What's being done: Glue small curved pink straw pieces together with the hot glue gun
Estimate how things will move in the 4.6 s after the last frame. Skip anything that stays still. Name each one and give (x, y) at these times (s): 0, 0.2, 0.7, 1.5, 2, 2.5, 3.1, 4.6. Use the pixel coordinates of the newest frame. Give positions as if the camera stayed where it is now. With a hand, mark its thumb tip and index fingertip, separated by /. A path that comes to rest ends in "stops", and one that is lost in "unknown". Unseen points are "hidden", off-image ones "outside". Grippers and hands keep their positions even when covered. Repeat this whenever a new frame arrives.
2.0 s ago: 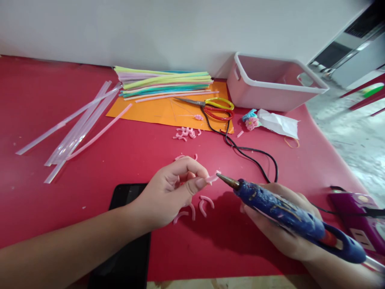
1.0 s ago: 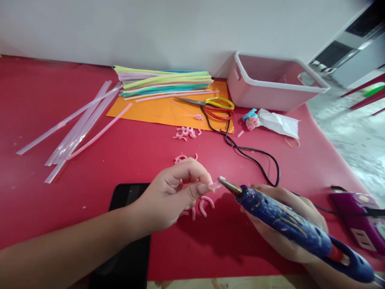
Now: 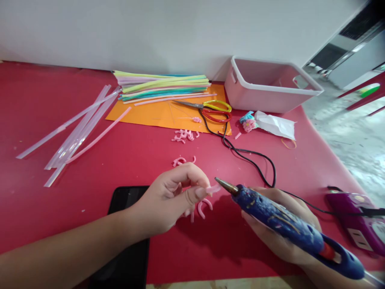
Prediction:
blue hot glue gun: (287, 222) (287, 225) (288, 227) (278, 166) (264, 171) (261, 170) (260, 169) (279, 210)
small curved pink straw piece: (213, 189) (213, 190) (218, 193) (219, 185) (227, 209) (226, 209) (225, 210) (209, 174)
left hand: (213, 187)/(201, 197) (213, 188)/(202, 197) (216, 197)/(208, 206) (216, 191)/(208, 198) (215, 206)/(219, 214) (218, 211)/(218, 216) (224, 216)/(220, 216) (208, 179)/(202, 187)
right hand: (244, 214)/(249, 211) (245, 210)/(245, 213) (245, 211)/(246, 213) (245, 187)/(243, 178) (234, 197)/(231, 182) (231, 203)/(231, 185) (231, 203)/(230, 183) (245, 213)/(242, 211)

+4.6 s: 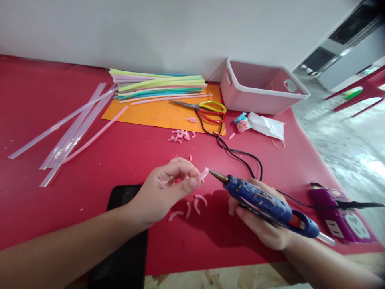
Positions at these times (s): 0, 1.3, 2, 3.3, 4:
blue hot glue gun: (266, 205) (260, 205) (264, 211) (259, 213) (256, 215)
left hand: (203, 178)/(198, 186) (197, 177)/(198, 180) (203, 183)/(203, 187) (207, 180)/(195, 193) (206, 181)/(196, 192)

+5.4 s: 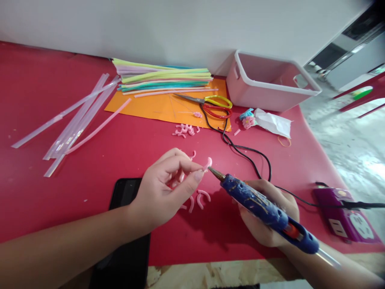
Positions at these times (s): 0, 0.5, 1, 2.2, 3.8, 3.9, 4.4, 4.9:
blue hot glue gun: (263, 208) (260, 209) (263, 208) (286, 187) hidden (269, 193) (256, 196) (252, 200)
small curved pink straw piece: (208, 164) (206, 164) (208, 163) (220, 185) (211, 167) (207, 161) stops
left hand: (198, 172)/(199, 179) (195, 173)/(197, 177) (197, 172)/(199, 178) (211, 184)/(212, 195) (205, 169)/(201, 180) (202, 164)/(198, 173) stops
right hand: (242, 202)/(239, 197) (240, 202)/(240, 198) (241, 203)/(240, 197) (238, 189)/(242, 185) unknown

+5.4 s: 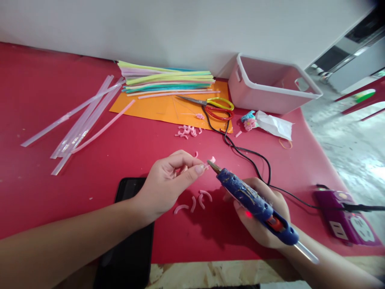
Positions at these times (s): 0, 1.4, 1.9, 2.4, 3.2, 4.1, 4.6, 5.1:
blue hot glue gun: (253, 203) (259, 197) (258, 197) (259, 201) (256, 204) (267, 206) (259, 201) (255, 206)

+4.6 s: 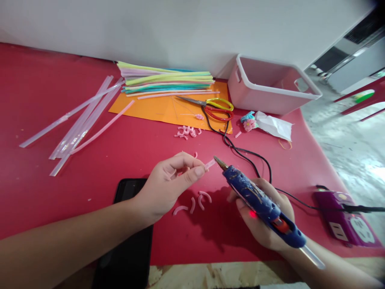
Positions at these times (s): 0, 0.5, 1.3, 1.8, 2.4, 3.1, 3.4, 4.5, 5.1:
blue hot glue gun: (259, 202) (255, 207) (252, 211) (251, 212) (250, 213) (264, 205) (260, 202) (252, 211) (268, 211)
left hand: (205, 168)/(202, 178) (205, 168)/(204, 177) (205, 169)/(205, 180) (206, 169)/(206, 179) (206, 170)/(207, 180) (204, 168)/(204, 177) (204, 168)/(204, 178) (207, 169)/(204, 181) (213, 174)/(204, 182)
right hand: (240, 202)/(237, 196) (237, 207)/(235, 199) (236, 206)/(235, 200) (236, 208)/(235, 200) (235, 209)/(235, 201) (241, 205)/(238, 197) (240, 202)/(238, 195) (235, 210)/(235, 202) (241, 207)/(239, 199)

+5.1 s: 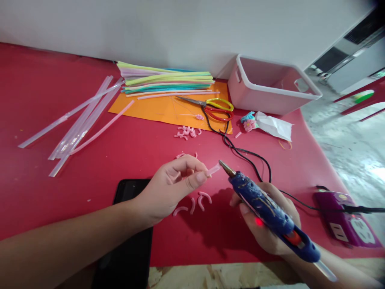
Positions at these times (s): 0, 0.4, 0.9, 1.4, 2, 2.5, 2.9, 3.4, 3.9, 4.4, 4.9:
blue hot glue gun: (268, 212) (267, 215) (256, 218) (274, 223) (259, 210) (281, 206) (281, 180) (279, 181) (272, 174) (271, 175) (259, 179)
small curved pink straw piece: (214, 169) (214, 171) (216, 168) (208, 163) (206, 174) (218, 177) (227, 205) (227, 211) (229, 208) (227, 205) (220, 201)
left hand: (213, 175)/(204, 183) (213, 175)/(205, 182) (208, 172)/(207, 186) (197, 170)/(201, 173) (199, 176)/(203, 176) (204, 179)/(209, 181) (206, 194)/(218, 206) (221, 210)/(221, 214) (220, 207)/(225, 212) (218, 205)/(222, 209) (210, 205)/(211, 206)
right hand: (242, 207)/(240, 200) (241, 209)/(240, 202) (237, 210)/(236, 205) (241, 212)/(243, 205) (239, 204)/(239, 200) (238, 197)/(236, 198) (237, 202)/(242, 190) (236, 205)/(243, 193) (238, 201)/(240, 188) (237, 195)/(237, 188) (223, 195)/(226, 194)

